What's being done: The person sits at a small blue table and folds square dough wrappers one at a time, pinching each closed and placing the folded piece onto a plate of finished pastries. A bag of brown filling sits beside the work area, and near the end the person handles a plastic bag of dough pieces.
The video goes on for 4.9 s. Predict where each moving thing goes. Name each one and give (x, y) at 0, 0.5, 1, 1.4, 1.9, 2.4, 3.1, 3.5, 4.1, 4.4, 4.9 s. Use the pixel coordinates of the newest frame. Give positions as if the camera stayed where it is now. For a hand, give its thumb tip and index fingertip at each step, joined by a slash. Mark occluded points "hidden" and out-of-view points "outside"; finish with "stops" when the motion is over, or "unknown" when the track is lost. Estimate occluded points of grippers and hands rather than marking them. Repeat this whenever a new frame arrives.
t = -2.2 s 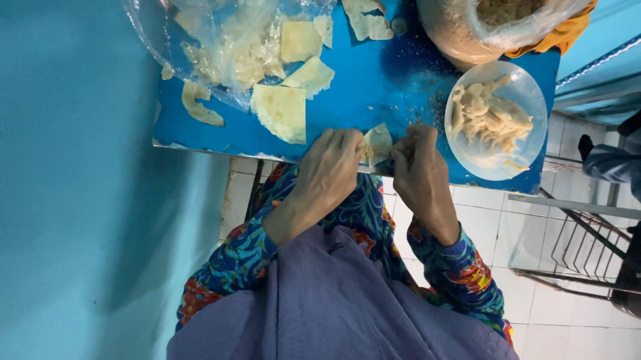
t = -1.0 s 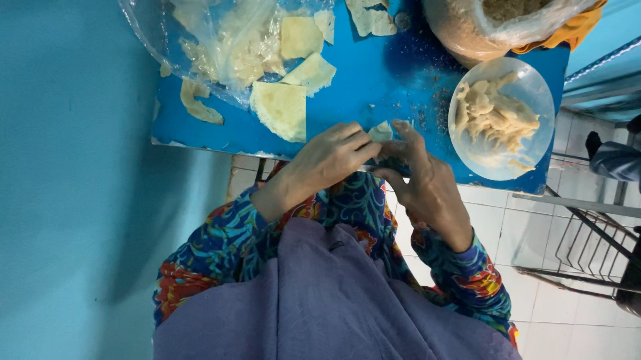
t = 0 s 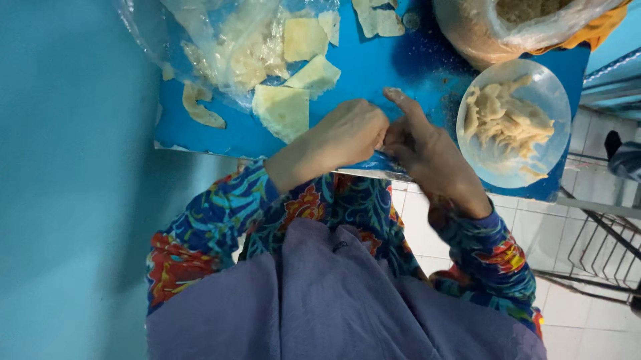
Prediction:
small filled dough wrapper: (382, 146) (384, 135) (383, 143) (384, 132) hidden hidden hidden hidden hidden hidden hidden
thin pale dough wrapper: hidden hidden hidden hidden hidden hidden (382, 166) (400, 161) (362, 144) (364, 137) (371, 133)
left hand: (375, 139)/(373, 142) (364, 150)/(370, 143) (363, 166)/(366, 141) (361, 136)/(340, 84) (287, 122)/(267, 81) (288, 118)/(278, 85) (300, 131)/(300, 118) (307, 130)/(308, 120) (319, 133)/(319, 122) (353, 162)/(354, 153) (360, 155)/(360, 146)
right hand: (386, 151)/(392, 90) (392, 149)/(395, 114) (401, 170)/(395, 138) (417, 141)/(430, 91) (397, 82)/(406, 28) (327, 162)/(328, 115) (384, 182)/(389, 118) (406, 162)/(402, 109) (374, 164)/(373, 112) (378, 150)/(383, 113) (384, 146)/(390, 106)

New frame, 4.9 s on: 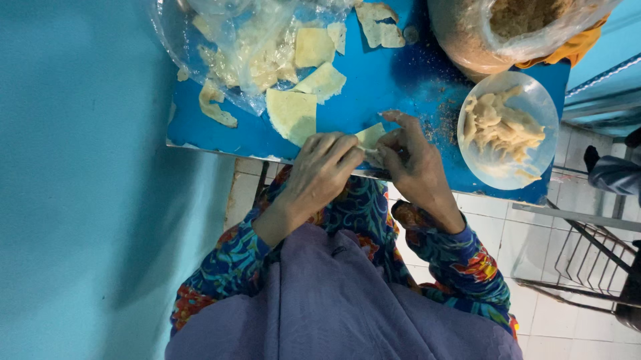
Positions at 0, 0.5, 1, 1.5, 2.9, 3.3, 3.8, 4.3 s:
thin pale dough wrapper: (371, 139) (413, 124) (377, 146) (384, 155) stops
perforated dough wrapper: hidden (371, 141) (332, 110) (330, 117) stops
left hand: (359, 160)/(360, 151) (351, 151)/(356, 147) (333, 148)/(341, 125) (364, 178)/(367, 163) (360, 179)/(372, 166) (365, 175)/(376, 167) stops
right hand: (383, 151)/(388, 114) (435, 116)/(465, 77) (391, 164)/(397, 126) (466, 189)/(481, 148) (373, 158)/(357, 114) (434, 167)/(403, 139) (406, 152)/(394, 117) (408, 167)/(386, 143)

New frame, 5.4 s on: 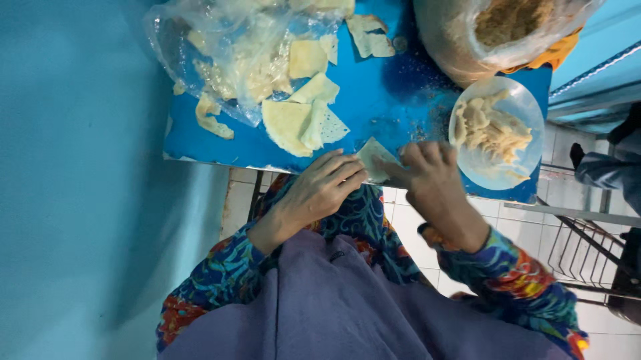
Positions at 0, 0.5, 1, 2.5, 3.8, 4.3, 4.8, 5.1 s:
thin pale dough wrapper: (377, 160) (377, 160) (377, 160) (375, 154) (370, 153) (372, 148) (369, 134) hidden
left hand: (355, 182)/(365, 172) (353, 180)/(361, 172) (356, 173)/(346, 158) (362, 185)/(372, 169) (359, 153)/(359, 149) (349, 170)/(355, 154) (338, 149)/(324, 117) (320, 126)/(313, 124)
right hand: (410, 173)/(381, 157) (492, 21)/(487, 11) (512, 20)/(527, 3) (391, 170)/(397, 149) (381, 158)/(381, 133) (389, 172)/(382, 149) (383, 151)/(380, 107) (416, 81)/(426, 37)

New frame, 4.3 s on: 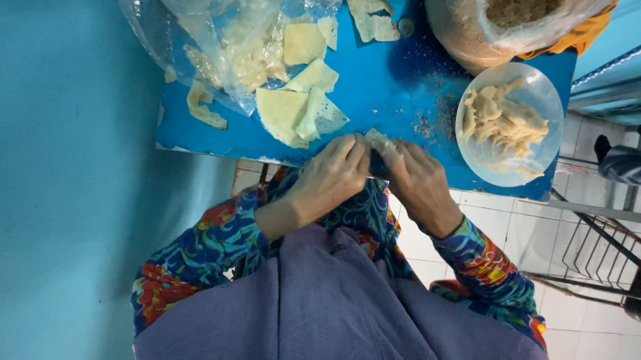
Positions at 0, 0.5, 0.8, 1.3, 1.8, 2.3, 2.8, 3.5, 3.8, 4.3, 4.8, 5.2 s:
thin pale dough wrapper: (376, 139) (372, 125) hidden hidden hidden hidden hidden hidden hidden hidden hidden hidden
perforated dough wrapper: (322, 114) (322, 114) (328, 109) (374, 139) (380, 130) (384, 153) stops
left hand: (352, 162)/(358, 145) (341, 140)/(326, 106) (321, 115)/(313, 114) (363, 132)/(371, 130) (374, 138)/(370, 124) (371, 161)/(378, 152) (371, 179)/(370, 164) (377, 185)/(378, 169) (376, 182)/(378, 170) (361, 166)/(363, 154) (366, 161)/(356, 154) (360, 157)/(353, 153)
right hand: (393, 165)/(386, 140) (387, 143)/(385, 96) (422, 69)/(433, 20) (385, 142)/(402, 92) (400, 128)/(413, 82) (471, 183)/(487, 141) (457, 185)/(477, 146) (409, 172)/(397, 144) (500, 121)/(483, 104) outside (438, 101)/(453, 82) (404, 169)/(394, 152)

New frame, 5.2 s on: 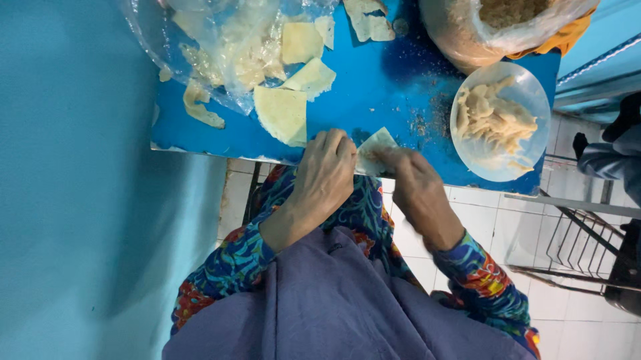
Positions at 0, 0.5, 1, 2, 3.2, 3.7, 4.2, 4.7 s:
stack of yellow dough wrappers: (282, 114) (282, 114) (282, 114) (282, 114) (282, 114) (282, 114) (282, 114) (307, 133)
left hand: (355, 156)/(348, 152) (365, 165)/(364, 157) (372, 182)/(376, 161) (367, 170)/(373, 157) (363, 159)/(370, 146) (378, 157)/(377, 114) (282, 115)/(281, 86) (303, 117)/(300, 112)
right hand: (399, 167)/(389, 150) (403, 159)/(411, 138) (399, 162)/(405, 139) (382, 161)/(389, 135) (384, 161)/(389, 131) (391, 165)/(388, 127) (390, 114)/(387, 72) (339, 147)/(356, 85)

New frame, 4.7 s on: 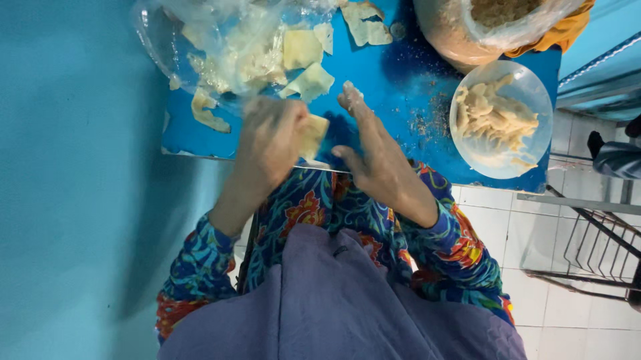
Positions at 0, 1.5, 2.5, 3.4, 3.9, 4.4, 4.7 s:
speckled pale dough wrapper: hidden (381, 132) (454, 128) (375, 146) stops
stack of yellow dough wrappers: (309, 135) (374, 136) (316, 116) (303, 114) stops
left hand: (306, 121)/(303, 116) (378, 156)/(367, 116) (303, 127)/(295, 99) (349, 167)/(358, 158) stops
right hand: (342, 149)/(356, 87) (389, 153)/(418, 115) (452, 138)/(493, 116) (457, 178)/(469, 146) (387, 161)/(367, 127) (405, 162)/(378, 136) (523, 61)/(511, 45)

